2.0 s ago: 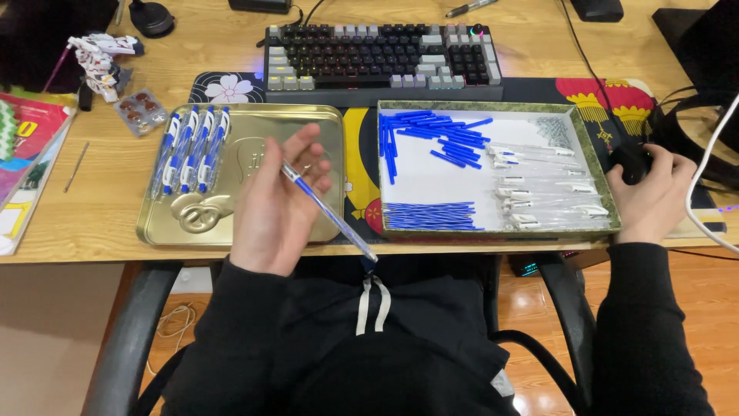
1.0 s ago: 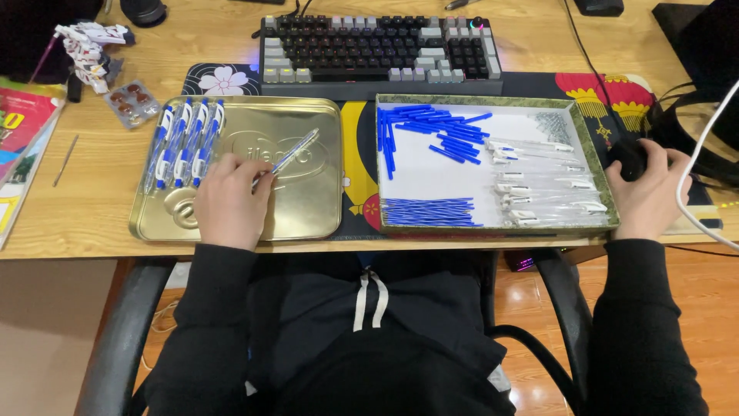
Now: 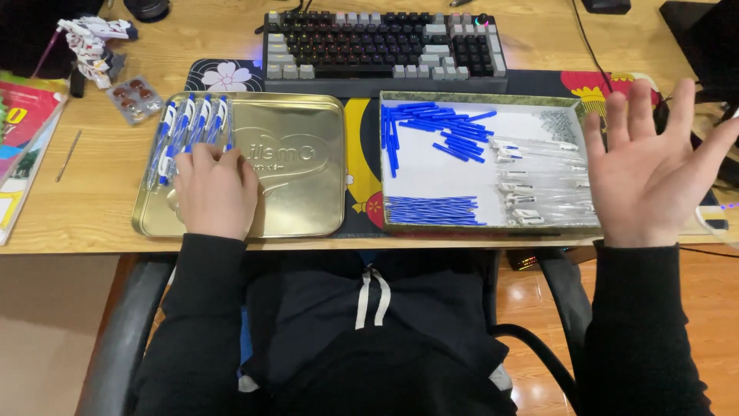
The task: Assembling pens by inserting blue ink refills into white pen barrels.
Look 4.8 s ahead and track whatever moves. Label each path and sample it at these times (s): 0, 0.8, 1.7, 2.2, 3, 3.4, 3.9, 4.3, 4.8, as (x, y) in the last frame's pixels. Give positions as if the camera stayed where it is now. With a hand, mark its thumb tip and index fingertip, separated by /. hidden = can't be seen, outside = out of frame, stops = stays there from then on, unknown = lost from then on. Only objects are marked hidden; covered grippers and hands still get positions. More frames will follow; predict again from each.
clear pen barrel with white clip: hidden hidden (461, 151) (383, 184) stops
left hand: (244, 161)/(239, 160) (239, 164)/(231, 162) (406, 196)/(405, 157) (379, 192)/(388, 168) (385, 198)/(394, 175) stops
right hand: (732, 121)/(691, 78) (526, 179)/(524, 167) (476, 151)/(482, 142) (492, 124)/(488, 114) (547, 128)/(544, 139) (545, 125)/(543, 127) (548, 127)/(545, 117) (567, 119)/(557, 104) (524, 127)/(510, 119)

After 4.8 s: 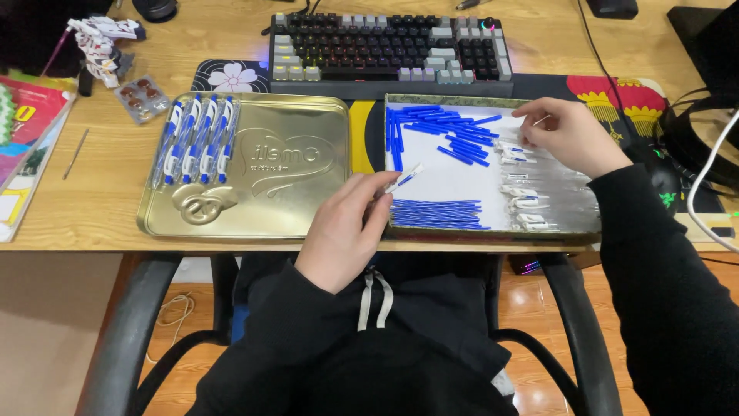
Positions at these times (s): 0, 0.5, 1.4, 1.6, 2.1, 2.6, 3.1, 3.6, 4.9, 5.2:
clear pen barrel with white clip: (390, 188) (394, 192) (397, 194) (393, 194) (394, 194) (390, 189) (390, 190) (363, 185) (370, 197) (375, 202)
small metal spring: (539, 120) (509, 137) (431, 179) (429, 176) hidden hidden hidden hidden hidden hidden
thin blue ink refill: hidden hidden hidden hidden hidden hidden hidden (431, 189) (440, 149) (407, 179)
left hand: (388, 199)/(396, 176) (392, 205)/(399, 181) (402, 204)/(409, 179) (399, 202)/(409, 175) (398, 203)/(407, 175) (393, 198)/(404, 175) (394, 198)/(404, 176) (392, 191)/(382, 167) (390, 195)/(400, 169) (395, 197)/(405, 176)
right hand: (527, 129)/(514, 121) (528, 129)/(518, 121) (437, 185)/(429, 177) (438, 175)/(431, 166) (425, 177)/(424, 168) (425, 184)/(426, 177) (419, 206)/(422, 203) (429, 190)/(418, 186) (492, 110)/(469, 121) (441, 152)/(422, 157)

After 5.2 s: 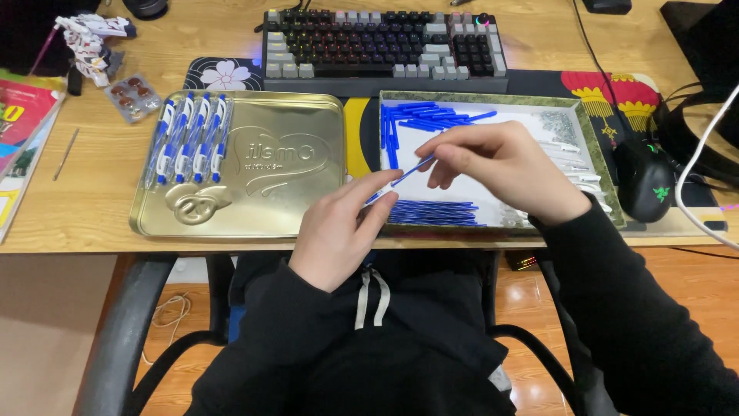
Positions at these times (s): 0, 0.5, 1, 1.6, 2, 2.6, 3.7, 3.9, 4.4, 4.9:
clear pen barrel with white clip: (372, 199) (364, 194) (364, 196) (365, 197) (368, 197) (327, 176) (297, 165) stops
blue plastic pen plunger: hidden hidden hidden (422, 133) (418, 131) (494, 97) (432, 159) (424, 159) (412, 147) hidden
left hand: (392, 193)/(402, 172) (385, 191)/(383, 182) (387, 193)/(383, 183) (389, 194)/(387, 187) (390, 195)/(388, 186) (345, 172)/(349, 161) (315, 156)/(321, 140) (320, 157)/(325, 142) (310, 158)/(319, 145) (313, 159)/(322, 146)
right hand: (438, 148)/(418, 154) (389, 157)/(387, 143) (399, 144)/(394, 131) (424, 138)/(416, 133) (417, 148)/(420, 129) (492, 84)/(488, 90) (430, 166)/(431, 164) (424, 167)/(428, 165) (409, 155)/(410, 157) (420, 130)/(424, 131)

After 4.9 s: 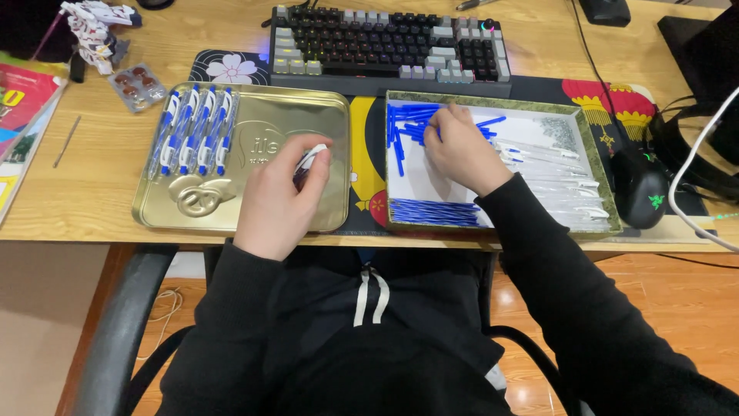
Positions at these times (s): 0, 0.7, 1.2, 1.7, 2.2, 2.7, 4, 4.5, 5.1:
clear pen barrel with white clip: (306, 162) (311, 166) (311, 163) (315, 167) (352, 184) (367, 200) (388, 200) (382, 199) (411, 205)
blue plastic pen plunger: hidden hidden hidden (421, 154) (437, 144) (425, 167) (415, 190) (426, 191) (437, 192)
left hand: (324, 155)/(332, 144) (331, 158)/(339, 145) (328, 158)/(336, 147) (333, 163)/(341, 150) (375, 178)/(383, 169) (397, 179)/(409, 175) (414, 195)/(416, 185) (410, 192)/(414, 192) (416, 205)/(421, 204)
right hand: (425, 132)/(429, 132) (433, 141)/(438, 141) (434, 164)/(433, 163) (420, 149)/(416, 151) (441, 136)/(437, 130) (427, 168)/(417, 156) (423, 193)/(414, 182) (421, 203)/(404, 191) (472, 157)/(447, 147)

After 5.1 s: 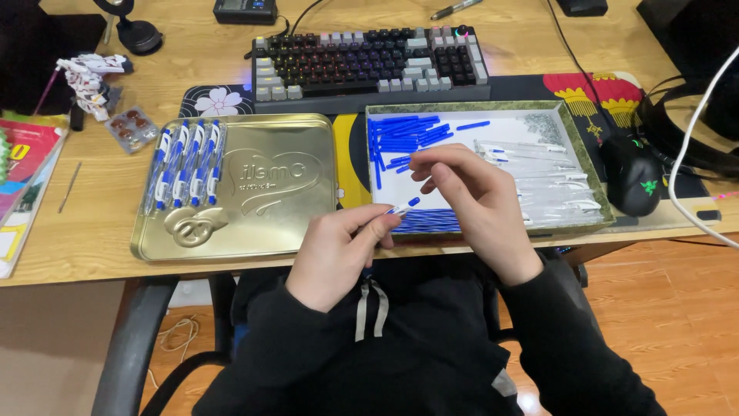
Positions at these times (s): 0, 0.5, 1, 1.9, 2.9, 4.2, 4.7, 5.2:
clear pen barrel with white clip: (388, 217) (403, 227) (418, 240) (257, 150) (227, 135) (215, 165) stops
blue plastic pen plunger: (412, 202) (432, 216) (446, 229) (274, 129) hidden hidden hidden hidden
left hand: (392, 216)/(399, 214) (414, 233)/(423, 210) (422, 242)/(428, 227) (254, 162)/(258, 149) (237, 151)/(232, 144) (345, 160)/(362, 104) (367, 155)/(365, 100) (366, 139)/(352, 86)
right hand: (435, 166)/(412, 158) (479, 183)/(450, 112) (499, 177)/(464, 120) (524, 146)/(482, 112) (513, 143)/(480, 112) (349, 215)/(354, 168) (339, 176)/(361, 182) (333, 189)/(344, 166)

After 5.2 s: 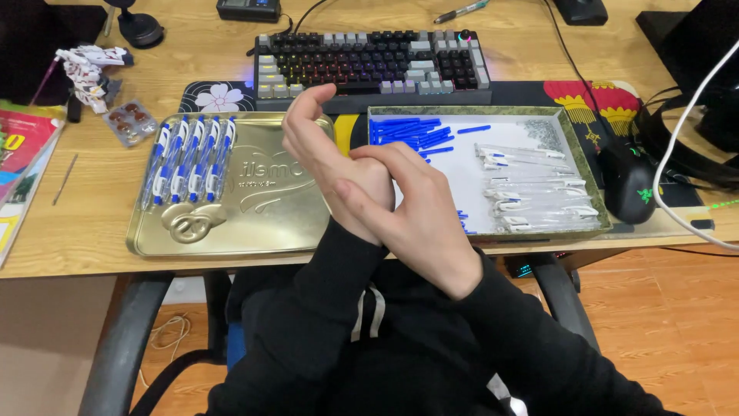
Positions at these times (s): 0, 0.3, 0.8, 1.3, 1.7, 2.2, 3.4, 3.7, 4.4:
clear pen barrel with white clip: hidden hidden hidden hidden hidden hidden (485, 200) (395, 213) (380, 203)
left hand: (372, 137)/(361, 82) (380, 140)/(362, 84) (477, 230)/(509, 271) (249, 161)/(327, 214) (240, 173)/(327, 129) (257, 169)/(332, 129) (384, 199)/(402, 183) (405, 220)/(419, 199) (382, 204)/(396, 186)
right hand: (340, 186)/(351, 164) (359, 172)/(366, 150) (481, 112)/(409, 144) (488, 195)/(493, 177) (491, 204)/(490, 192) (495, 206)/(492, 204) (477, 172)/(470, 139) (405, 196)/(397, 188) (516, 132)/(518, 129)

